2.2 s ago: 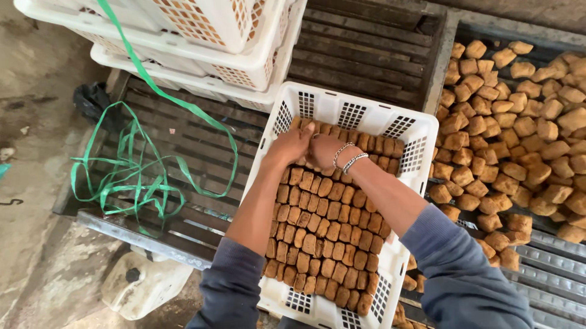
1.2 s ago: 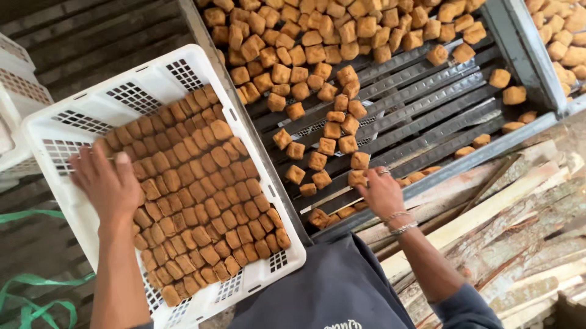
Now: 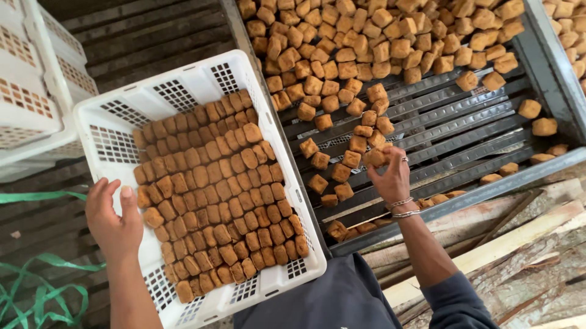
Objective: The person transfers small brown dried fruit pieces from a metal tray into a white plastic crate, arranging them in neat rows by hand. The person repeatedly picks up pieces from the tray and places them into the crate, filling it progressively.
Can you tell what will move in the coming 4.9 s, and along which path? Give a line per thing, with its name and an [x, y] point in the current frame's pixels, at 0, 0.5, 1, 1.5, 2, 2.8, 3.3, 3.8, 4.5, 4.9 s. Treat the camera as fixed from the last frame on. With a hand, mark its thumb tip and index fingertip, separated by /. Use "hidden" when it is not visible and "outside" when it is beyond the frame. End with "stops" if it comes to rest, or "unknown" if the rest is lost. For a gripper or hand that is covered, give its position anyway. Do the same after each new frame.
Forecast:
bunch of brown cubes: [375, 157] [355, 162] [344, 164] [320, 160] [197, 122] [225, 119] stops
bunch of brown cubes: hidden hidden hidden hidden hidden hidden [340, 180] [310, 145] [337, 107] [358, 102]
left hand: [128, 189]/[119, 186] [126, 194]/[117, 188] [130, 193]/[119, 188] [133, 197]/[122, 191] [165, 135]/[169, 123] [201, 134]/[198, 129] [198, 132]/[191, 121] stops
right hand: [365, 163]/[381, 148] [350, 180]/[357, 161] [335, 181]/[345, 156] [325, 179]/[324, 157] [242, 121]/[210, 114] [224, 122]/[213, 112] [342, 195]/[337, 179] [306, 162]/[314, 147] [328, 121]/[344, 103] [351, 121]/[360, 92]

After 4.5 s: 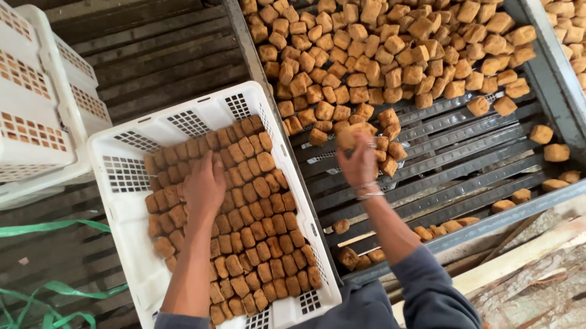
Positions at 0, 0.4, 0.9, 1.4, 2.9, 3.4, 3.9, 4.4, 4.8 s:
bunch of brown cubes: [353, 136] [373, 131] [401, 109] [397, 93] [172, 162] hidden hidden hidden hidden
bunch of brown cubes: hidden hidden hidden hidden hidden hidden [398, 149] [364, 161] [404, 113]
left hand: [218, 164]/[210, 151] [218, 165]/[210, 152] [217, 165]/[205, 151] [236, 171]/[221, 159] [171, 152]/[165, 146] [160, 151]/[156, 146] [141, 210]/[120, 199] stops
right hand: [342, 149]/[359, 133] [366, 149]/[375, 122] [390, 118]/[414, 95] [381, 113]/[410, 81] [188, 167]/[185, 161] [364, 121]/[366, 116] [393, 160]/[404, 151] [362, 174]/[372, 158] [391, 125]/[416, 108]

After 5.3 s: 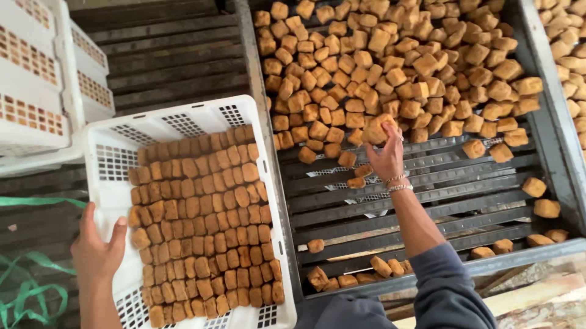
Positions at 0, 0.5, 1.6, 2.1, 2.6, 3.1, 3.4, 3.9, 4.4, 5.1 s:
bunch of brown cubes: [378, 129] [355, 127] [217, 132] [215, 143] [224, 141] stops
bunch of brown cubes: hidden hidden hidden hidden [352, 184] [363, 204] [362, 156] [339, 158] [338, 134] [323, 130]
left hand: [123, 220]/[89, 203] [124, 221]/[88, 203] [114, 204]/[98, 191] [190, 149]/[192, 149] [198, 156]/[191, 143] [195, 155]/[188, 141] [195, 155]/[187, 140] [195, 155]/[187, 142] [194, 159]/[186, 145] [192, 159]/[183, 145]
right hand: [366, 145]/[382, 124] [352, 148]/[359, 125] [236, 149]/[219, 129] [230, 143]/[211, 139] [325, 119]/[318, 109] [354, 208]/[361, 198] [355, 166]/[366, 152] [336, 170]/[340, 153] [334, 151]/[344, 132] [313, 140]/[334, 118]

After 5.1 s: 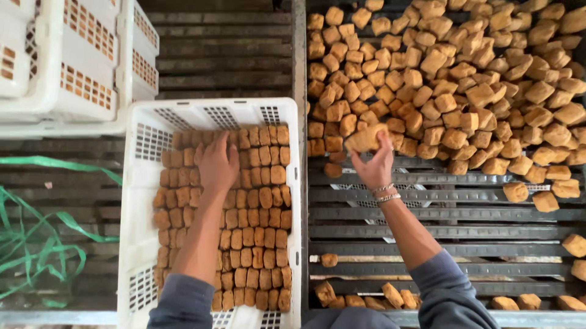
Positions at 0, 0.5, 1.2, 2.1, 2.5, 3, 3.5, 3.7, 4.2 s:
bunch of brown cubes: [365, 139] [345, 125] [339, 124] [209, 92] [182, 135] [197, 128] hidden hidden hidden
cluster of brown cubes: hidden hidden hidden hidden hidden hidden [480, 99] [486, 108] [445, 151]
left hand: [231, 145]/[225, 130] [232, 145]/[228, 131] [236, 141]/[230, 136] [149, 112]/[155, 106] [171, 115]/[173, 122] [192, 126]/[191, 121] [213, 160]/[188, 137] [215, 157]/[189, 134] [216, 145]/[197, 126]
right hand: [352, 147]/[378, 128] [330, 145]/[346, 123] [333, 148]/[351, 115] [228, 122]/[227, 90] [197, 141]/[195, 131] [215, 147]/[198, 136] [463, 90]/[467, 84] [470, 101]/[493, 102] [448, 144]/[448, 127]

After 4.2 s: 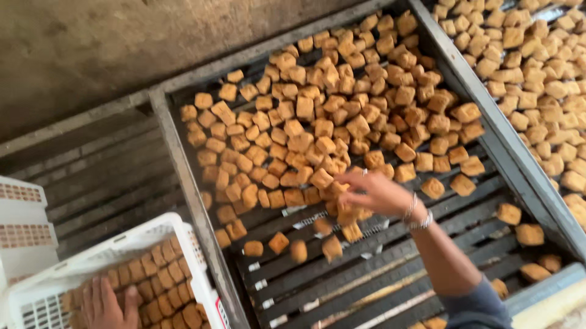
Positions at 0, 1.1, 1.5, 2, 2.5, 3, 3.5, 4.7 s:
cluster of brown cubes: [346, 201] [334, 244] [332, 249] [332, 249] [332, 249] [332, 249] [332, 249] hidden
row of brown cubes: hidden hidden hidden [404, 281] [411, 226] [395, 233] [368, 258] [338, 208]
left hand: [132, 289]/[104, 279] [129, 296]/[97, 285] [125, 301]/[92, 290] [133, 298]/[99, 286] [132, 299]/[100, 288] [133, 298]/[102, 289] [131, 298]/[99, 287] [132, 305]/[101, 294]
right hand: [344, 196]/[339, 177] [322, 283]/[320, 262] outside [396, 292]/[402, 282] [412, 239]/[419, 225] [391, 252]/[399, 234] [359, 270]/[378, 258] [328, 234]/[341, 209]

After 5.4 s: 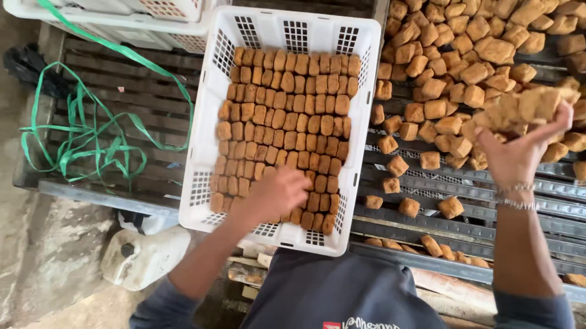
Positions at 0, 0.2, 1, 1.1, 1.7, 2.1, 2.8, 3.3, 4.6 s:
row of brown cubes: [517, 111] [495, 154] [348, 207] [345, 207] [317, 196] [294, 217] [309, 221] stops
bunch of brown cubes: hidden hidden hidden hidden hidden hidden hidden [416, 208] [394, 140]
left hand: [302, 191]/[304, 181] [303, 216]/[307, 206] [327, 137]/[333, 123] [329, 131]/[335, 121] [346, 120]/[344, 117] [276, 216]/[281, 211] [279, 211]/[276, 198] [287, 207]/[277, 195] [282, 207]/[272, 197]
right hand: [485, 134]/[560, 109] [458, 170]/[533, 152] [337, 235]/[373, 193] [335, 235]/[369, 192] [319, 232]/[315, 195] [312, 234]/[282, 219] [358, 209]/[353, 188] [418, 220]/[423, 205] [385, 162]/[399, 139]

